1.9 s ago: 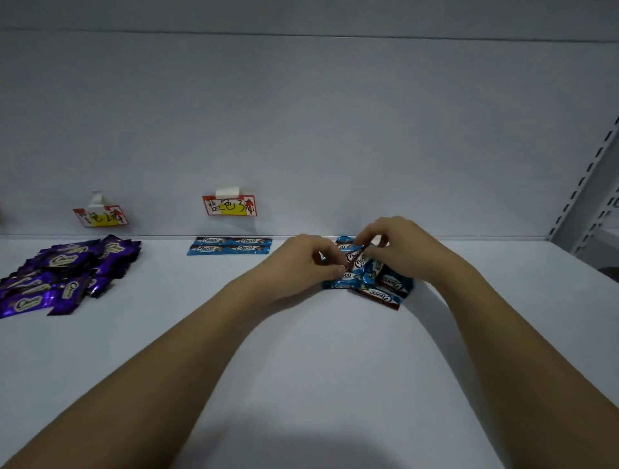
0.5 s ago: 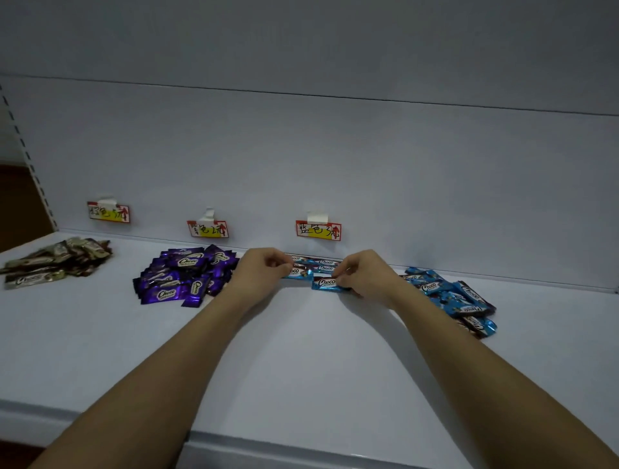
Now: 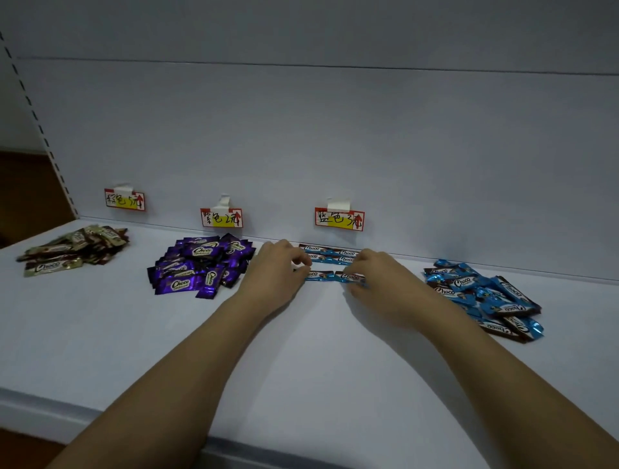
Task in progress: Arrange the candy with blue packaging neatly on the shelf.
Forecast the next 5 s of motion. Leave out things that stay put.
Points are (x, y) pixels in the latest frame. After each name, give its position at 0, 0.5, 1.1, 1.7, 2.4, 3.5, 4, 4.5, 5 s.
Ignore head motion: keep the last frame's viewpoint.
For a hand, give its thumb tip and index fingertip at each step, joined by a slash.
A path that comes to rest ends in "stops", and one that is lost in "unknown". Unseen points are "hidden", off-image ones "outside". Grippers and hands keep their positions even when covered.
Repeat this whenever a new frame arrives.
blue Choco candy bar: (316, 276) (315, 267) (312, 265) stops
blue Choco candy bar: hidden hidden hidden hidden (443, 291) (430, 262) (380, 231) (307, 261) (309, 279)
blue Choco candy bar: hidden hidden hidden hidden (468, 279) (475, 262) (456, 242) (354, 265) (349, 285)
left hand: (308, 262)/(311, 260) (330, 284)/(323, 269) (329, 282)/(320, 264) (372, 237)/(377, 229) (445, 288)/(437, 283) (420, 265)/(425, 258) (369, 237)/(369, 224) (292, 259)/(292, 252) (299, 270)/(298, 260)
right hand: (347, 275)/(341, 278) (339, 286)/(341, 277) (337, 285)/(339, 279) (447, 219)/(435, 221) (476, 287)/(461, 275) (479, 264)/(477, 260) (467, 252)/(460, 244) (367, 257)/(362, 255) (359, 271)/(355, 265)

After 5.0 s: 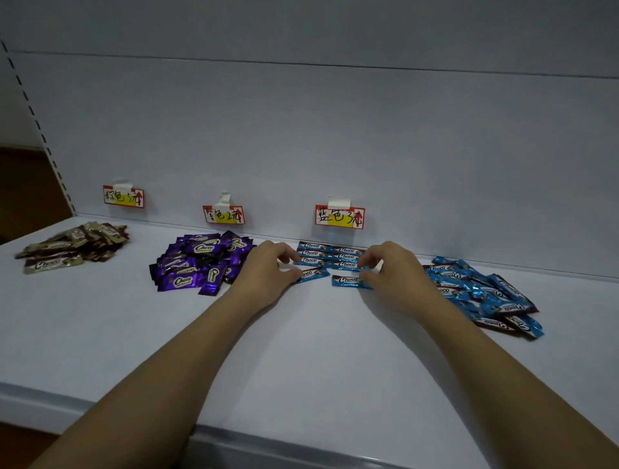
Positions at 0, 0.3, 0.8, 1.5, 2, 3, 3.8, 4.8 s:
blue Choco candy bar: hidden hidden hidden hidden hidden (394, 240) (425, 252) (311, 275)
blue Choco candy bar: hidden hidden hidden hidden hidden (466, 282) (457, 263) (350, 280)
left hand: (301, 267)/(300, 257) (312, 275)/(313, 265) (327, 285)/(323, 270) (324, 279)/(325, 263) (430, 273)/(434, 268) (391, 249)/(401, 255) (411, 257)/(419, 249) (304, 266)/(304, 259)
right hand: (360, 268)/(356, 262) (349, 287)/(343, 296) (349, 288)/(337, 269) (353, 263)/(345, 252) (464, 256)/(454, 256) (453, 291)/(440, 278) (461, 267)/(461, 261) (362, 273)/(362, 273)

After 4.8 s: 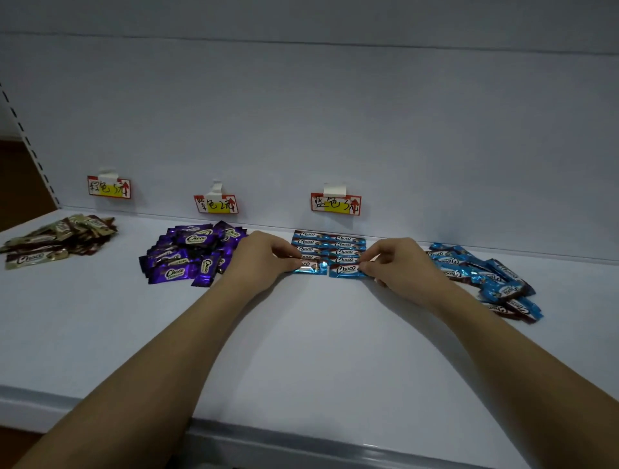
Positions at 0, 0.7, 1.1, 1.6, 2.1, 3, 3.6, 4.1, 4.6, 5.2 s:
blue Choco candy bar: hidden hidden hidden hidden hidden (414, 244) (420, 236) (414, 235) (403, 231) (342, 256)
blue Choco candy bar: hidden hidden hidden hidden hidden (491, 274) (477, 240) (456, 235) (447, 236) (408, 261)
left hand: (300, 258)/(300, 251) (300, 258)/(298, 252) (309, 272)/(318, 265) (307, 261)/(317, 255) (433, 258)/(441, 253) (436, 247)/(430, 221) (429, 236)/(419, 228) (423, 234)/(412, 225) (413, 235)/(401, 223) (349, 271)/(346, 259)
right hand: (359, 263)/(359, 263) (359, 264)/(366, 261) (346, 275)/(336, 278) (357, 256)/(346, 248) (477, 239)/(467, 239) (487, 276)/(495, 271) (497, 239)/(490, 231) (485, 235)/(470, 232) (470, 246)/(462, 237) (414, 269)/(417, 274)

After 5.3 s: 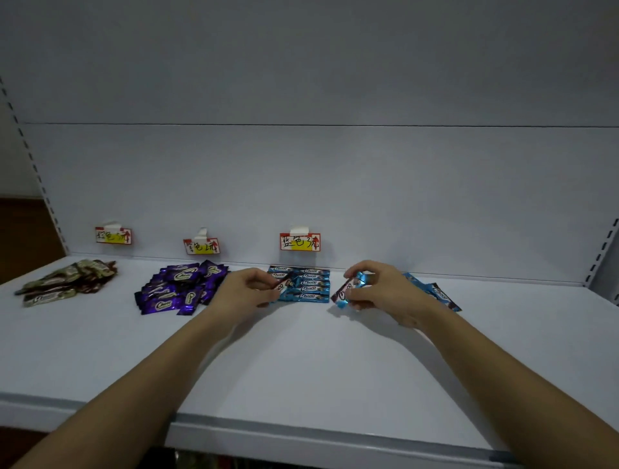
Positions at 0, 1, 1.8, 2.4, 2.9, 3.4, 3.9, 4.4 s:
blue Choco candy bar: (281, 283) (268, 311) (271, 308) stops
blue Choco candy bar: (348, 289) (304, 307) (305, 309) (301, 307) stops
blue Choco candy bar: hidden hidden hidden (383, 293) (380, 292) (367, 266) (366, 268) (355, 262)
blue Choco candy bar: hidden hidden hidden hidden (399, 279) (400, 277) (390, 267) (392, 270)
left hand: (279, 297)/(277, 287) (266, 317)/(274, 306) (275, 303)/(283, 289) (382, 295)/(383, 286) (373, 292)/(374, 289) (364, 276)/(378, 270) (366, 262)/(388, 274) (352, 258)/(363, 256)
right hand: (346, 295)/(344, 283) (302, 310)/(297, 311) (313, 298)/(304, 294) (406, 268)/(393, 265) (401, 284)/(389, 276) (405, 281)/(399, 274) (397, 266)/(392, 258) (395, 269)/(387, 263)

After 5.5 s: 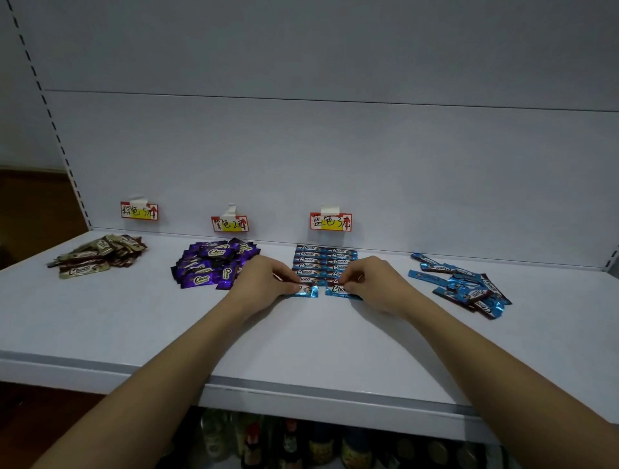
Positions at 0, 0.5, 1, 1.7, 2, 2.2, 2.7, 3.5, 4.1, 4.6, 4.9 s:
blue Choco candy bar: hidden hidden hidden (416, 276) (426, 280) (419, 273) (402, 252) (373, 245) (298, 287) (301, 298) (304, 297)
blue Choco candy bar: hidden hidden hidden (435, 268) (441, 271) (447, 268) (441, 255) (426, 253) (348, 290) (341, 299) (341, 299)
left hand: (299, 285)/(299, 278) (305, 278)/(306, 275) (350, 260)/(348, 251) (426, 277)/(428, 270) (426, 270)/(427, 273) (415, 259)/(416, 266) (401, 255)/(406, 242) (385, 244)/(379, 237) (298, 285)/(300, 277) (297, 289)/(302, 285) (301, 295)/(310, 289)
right hand: (346, 283)/(339, 282) (345, 279)/(337, 280) (374, 259)/(364, 261) (439, 267)/(427, 266) (444, 271)/(436, 266) (448, 271)/(443, 266) (450, 252)/(447, 246) (434, 260)/(437, 258) (356, 291)/(353, 284) (349, 292)/(338, 287) (345, 296)/(332, 292)

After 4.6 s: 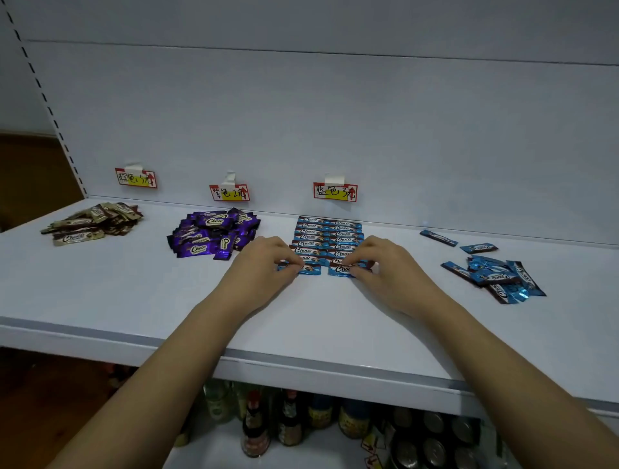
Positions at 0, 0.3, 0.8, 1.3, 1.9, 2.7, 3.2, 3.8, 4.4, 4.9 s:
blue Choco candy bar: (438, 238) (438, 238) (438, 238) (438, 238) (445, 240) (428, 221) (444, 222) (406, 225) (307, 272) (308, 277)
blue Choco candy bar: (479, 249) (479, 249) (479, 249) (479, 249) (480, 248) (493, 223) (484, 228) (452, 233) (348, 273) (342, 280)
left hand: (298, 260)/(304, 257) (302, 267)/(312, 261) (308, 257)/(318, 248) (419, 241)/(429, 234) (442, 234)/(439, 228) (438, 224)/(430, 207) (444, 219)/(437, 214) (401, 221)/(412, 214) (301, 267)/(307, 260) (301, 266)/(305, 262)
right hand: (352, 264)/(341, 259) (348, 269)/(335, 265) (358, 256)/(343, 254) (471, 229)/(459, 230) (486, 245)/(473, 241) (484, 224)/(483, 227) (483, 233)/(487, 227) (450, 233)/(444, 228) (351, 258)/(346, 261) (349, 266)/(344, 269)

